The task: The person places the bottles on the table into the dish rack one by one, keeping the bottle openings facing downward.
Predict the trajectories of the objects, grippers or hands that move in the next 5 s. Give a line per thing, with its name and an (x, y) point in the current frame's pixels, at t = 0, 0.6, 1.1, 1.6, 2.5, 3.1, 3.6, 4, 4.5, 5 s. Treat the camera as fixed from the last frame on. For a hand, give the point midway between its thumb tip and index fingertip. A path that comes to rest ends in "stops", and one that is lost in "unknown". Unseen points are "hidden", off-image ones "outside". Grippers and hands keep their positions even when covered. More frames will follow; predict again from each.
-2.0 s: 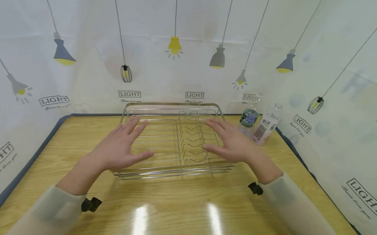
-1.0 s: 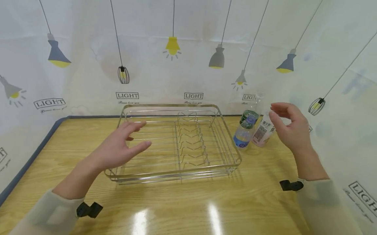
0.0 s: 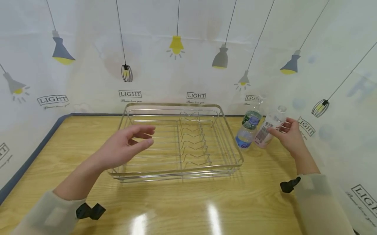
pink and white labeled plastic bottle: (269, 128) (269, 129) (269, 129) (273, 126) (284, 107) (256, 109) (222, 112) (193, 123) (180, 130) (176, 130)
left hand: (156, 134) (155, 134) (156, 134) (156, 134) (157, 134) (157, 133) (160, 130) (169, 126) (172, 124) (167, 126)
right hand: (274, 122) (272, 126) (269, 127) (273, 124) (280, 108) (254, 109) (223, 114) (197, 124) (184, 131) (185, 131)

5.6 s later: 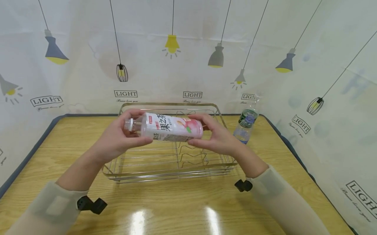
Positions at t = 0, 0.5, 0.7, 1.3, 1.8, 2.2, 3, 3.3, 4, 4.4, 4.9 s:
pink and white labeled plastic bottle: (167, 127) (168, 131) (167, 131) (165, 131) (164, 128) (165, 124) (166, 118) (167, 118) (168, 119) stops
left hand: (151, 128) (148, 122) (154, 124) (162, 133) (162, 130) (162, 125) (162, 116) (163, 117) (163, 119) (151, 123) (121, 142)
right hand: (189, 129) (192, 130) (190, 130) (187, 128) (186, 122) (190, 114) (182, 117) (178, 115) (175, 114) (177, 113) (178, 110)

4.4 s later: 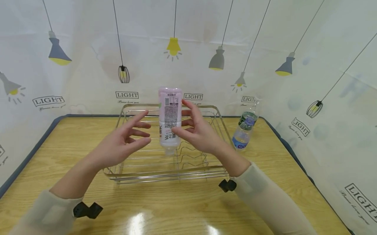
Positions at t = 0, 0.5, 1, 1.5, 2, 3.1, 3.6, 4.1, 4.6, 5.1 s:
pink and white labeled plastic bottle: (170, 119) (171, 118) (168, 111) (155, 94) (139, 87) (135, 102) (134, 106) (133, 109) stops
left hand: (152, 124) (122, 142) (116, 153) stops
right hand: (178, 114) (179, 111) (177, 105) (163, 90) (147, 82) (143, 96) (143, 101) (141, 103) (139, 106) (140, 110)

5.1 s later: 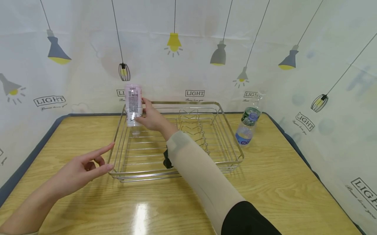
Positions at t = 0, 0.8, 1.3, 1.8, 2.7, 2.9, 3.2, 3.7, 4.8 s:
right hand: (142, 108) (142, 109) (145, 105) (150, 86) (193, 78) (208, 90) (233, 101) (259, 112) (246, 128)

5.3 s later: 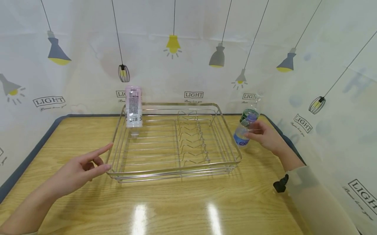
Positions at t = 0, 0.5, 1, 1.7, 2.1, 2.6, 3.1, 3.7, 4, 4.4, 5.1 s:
small clear bottle with blue label: (244, 131) (245, 125) (248, 117) (241, 108) (227, 111) (205, 119) (189, 123) (180, 128) (181, 129) (176, 128) (174, 127)
left hand: (116, 153) (116, 152) (116, 152) (116, 152) (116, 152) (117, 151) (139, 133) (174, 124) (176, 125) (169, 127) (164, 129)
right hand: (244, 129) (246, 122) (249, 115) (242, 107) (227, 108) (204, 116) (189, 119) (181, 126) (180, 127) (185, 124) (189, 124)

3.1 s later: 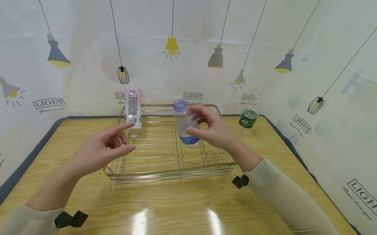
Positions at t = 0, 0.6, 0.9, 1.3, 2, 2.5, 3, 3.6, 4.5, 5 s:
small clear bottle with blue label: (186, 124) (178, 129) (178, 131) (174, 130) (171, 129) (170, 131) (171, 129) (167, 122) (170, 124) (174, 123)
left hand: (138, 135) (172, 125) (175, 126) (168, 128) (163, 130) (172, 132) (172, 130) (164, 120) (167, 123) (149, 129)
right hand: (188, 120) (180, 127) (179, 128) (184, 125) (188, 125) (184, 124) (184, 118) (180, 119) (176, 121) (179, 120)

